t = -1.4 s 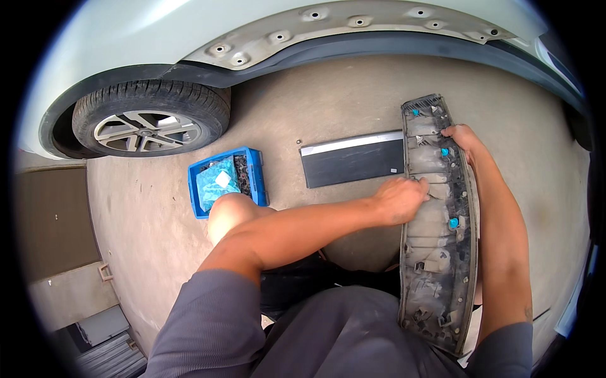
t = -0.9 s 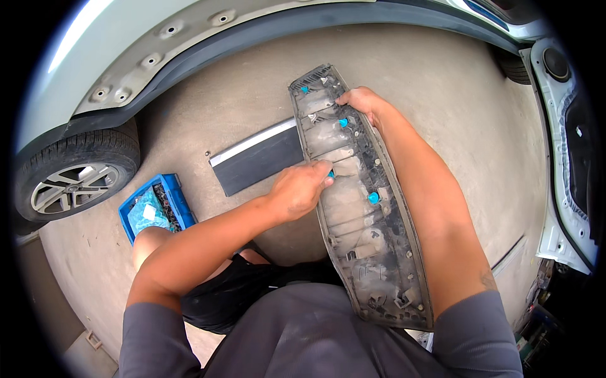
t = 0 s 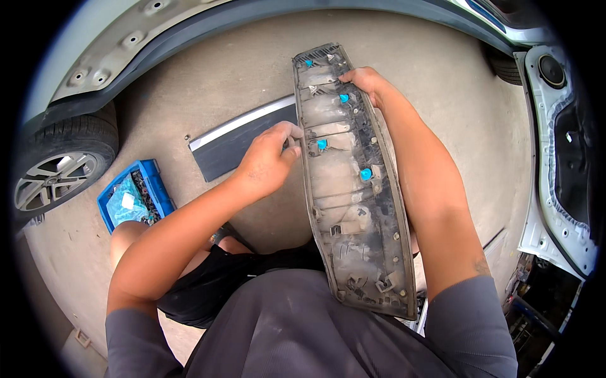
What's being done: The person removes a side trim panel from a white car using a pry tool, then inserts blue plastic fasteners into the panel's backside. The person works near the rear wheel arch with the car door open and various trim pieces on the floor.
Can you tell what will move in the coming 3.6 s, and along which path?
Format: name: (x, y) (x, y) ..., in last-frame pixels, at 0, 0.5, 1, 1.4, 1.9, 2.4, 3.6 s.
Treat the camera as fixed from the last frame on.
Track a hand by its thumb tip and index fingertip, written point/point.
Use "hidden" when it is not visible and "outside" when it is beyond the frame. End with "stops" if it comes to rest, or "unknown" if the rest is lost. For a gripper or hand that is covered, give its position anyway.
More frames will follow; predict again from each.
long dusty trim panel: (350, 178) (364, 181) (359, 175) (369, 171) (369, 175) (358, 175) (351, 181)
blue plastic fastener: hidden (301, 215) (292, 206) (288, 211) (284, 218) (279, 224) (338, 224)
left hand: (300, 150)/(302, 141) (313, 202)/(322, 206) (296, 206)/(309, 203) (98, 204)/(103, 202) (114, 195)/(119, 197) (282, 235)/(290, 217) (335, 232)/(331, 220)
right hand: (341, 76)/(339, 82) (359, 82)/(356, 87) (355, 78)/(353, 83) (362, 81)/(359, 85) (364, 83)/(361, 88) (355, 80)/(353, 85) (353, 79)/(353, 83)

